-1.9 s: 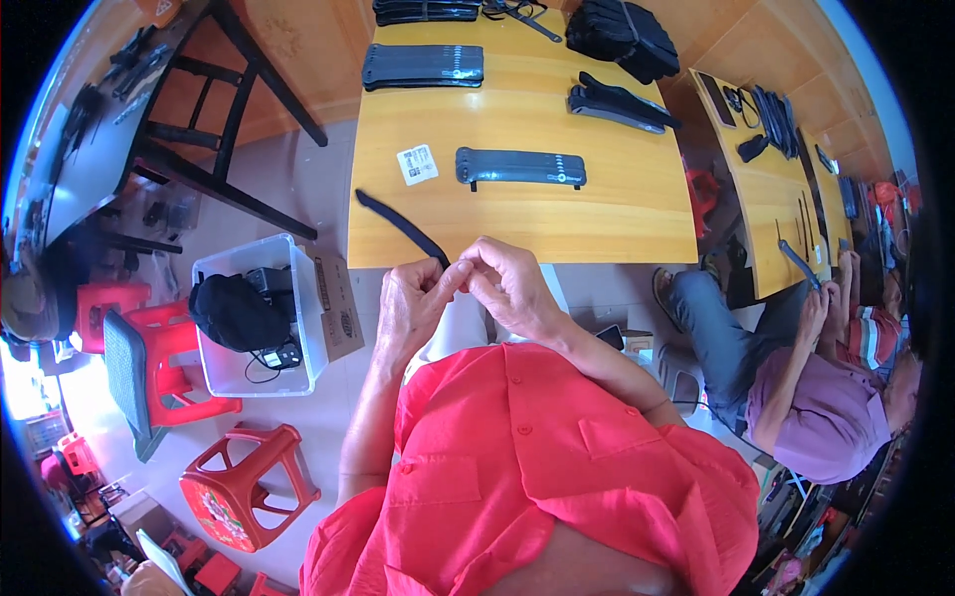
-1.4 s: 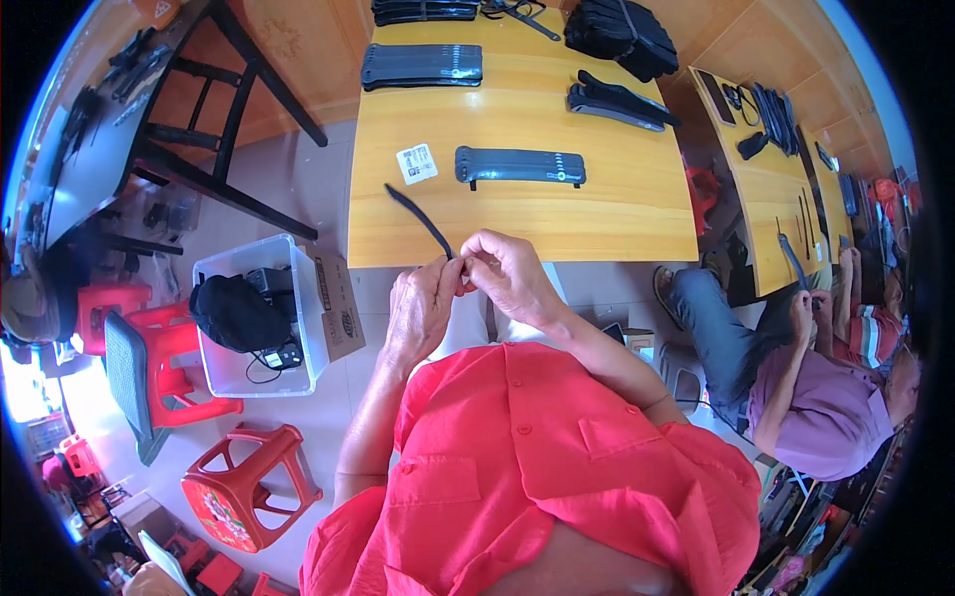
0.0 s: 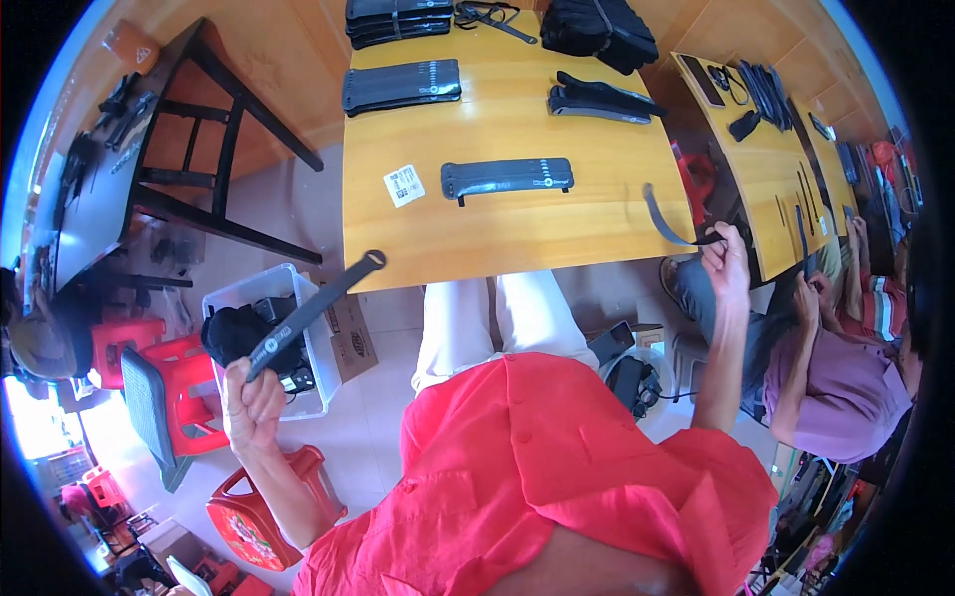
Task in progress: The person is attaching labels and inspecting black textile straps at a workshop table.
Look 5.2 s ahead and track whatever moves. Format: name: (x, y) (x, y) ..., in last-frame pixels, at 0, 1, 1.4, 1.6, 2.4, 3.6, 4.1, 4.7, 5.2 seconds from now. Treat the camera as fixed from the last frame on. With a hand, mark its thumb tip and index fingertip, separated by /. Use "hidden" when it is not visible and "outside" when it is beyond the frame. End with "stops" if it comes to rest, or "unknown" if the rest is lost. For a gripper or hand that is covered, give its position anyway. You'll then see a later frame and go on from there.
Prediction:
black strap with white logo: (306, 314) (385, 184) (380, 175) stops
black strap with white logo: (667, 231) (596, 303) (538, 271) (525, 257) (507, 197) stops
left hand: (236, 359)/(241, 390) (408, 233)/(409, 245) (517, 290)/(518, 295) (476, 273)/(478, 281) (439, 200)/(440, 203) stops
right hand: (719, 221)/(714, 230) (613, 291)/(607, 285) (595, 254)/(588, 242) (598, 237)/(596, 230) (571, 192)/(571, 193) stops

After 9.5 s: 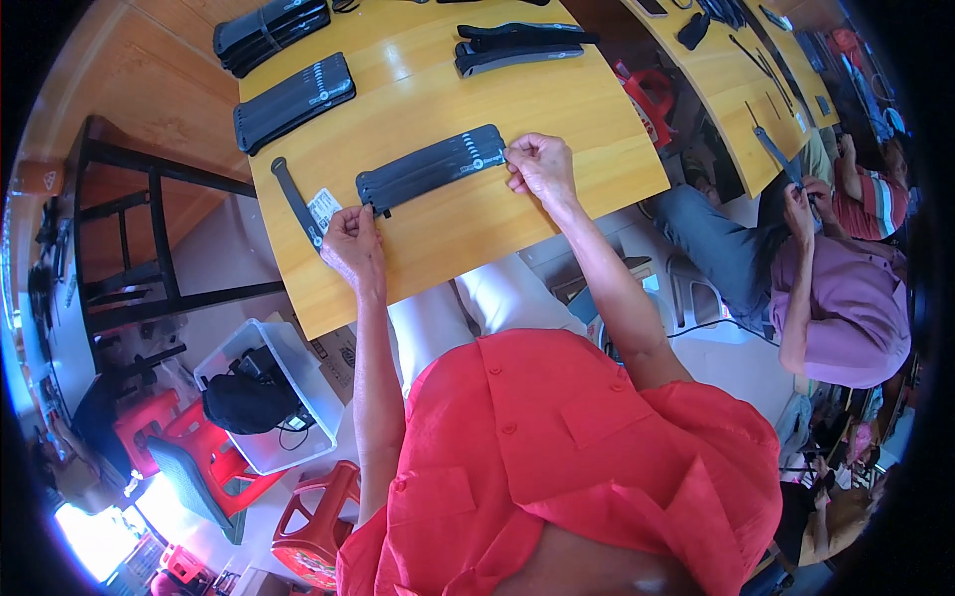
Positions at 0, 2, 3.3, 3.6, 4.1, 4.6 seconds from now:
left hand: (367, 205)/(368, 212) (364, 204)/(360, 213) (455, 235)/(412, 193) (461, 232)/(415, 189) (441, 203)/(404, 161) (461, 223)/(412, 168)
right hand: (507, 150)/(507, 155) (508, 151)/(507, 156) (466, 204)/(454, 171) (460, 207)/(449, 170) (456, 195)/(445, 152) (450, 199)/(441, 154)

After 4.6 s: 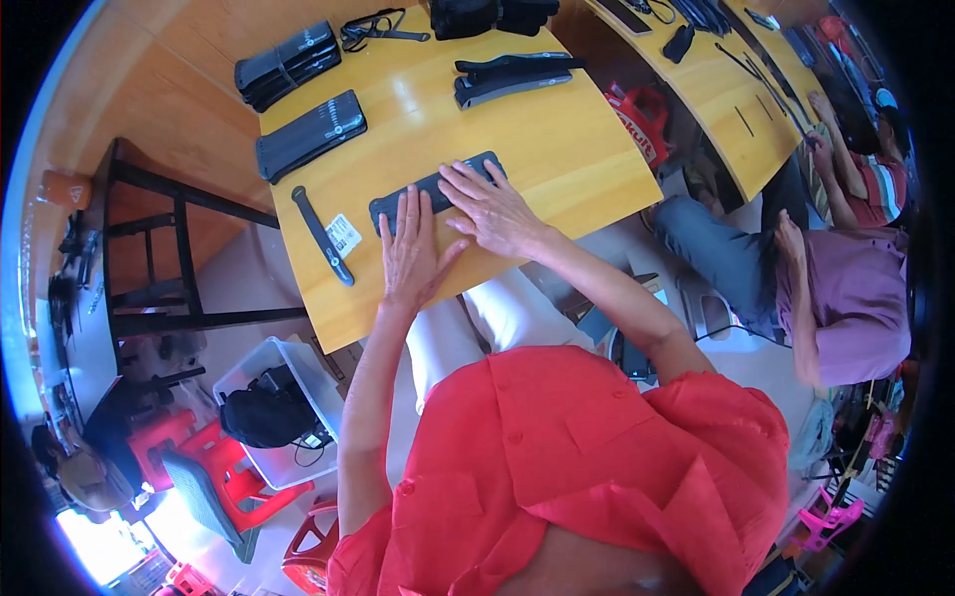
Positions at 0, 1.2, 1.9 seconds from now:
black strap with white logo: (321, 237) (307, 231) (341, 286)
left hand: (467, 243)/(420, 194) (329, 264)/(312, 272) (362, 297)/(389, 274)
right hand: (456, 222)/(446, 180) (494, 179)/(492, 162) (429, 308)/(417, 293)

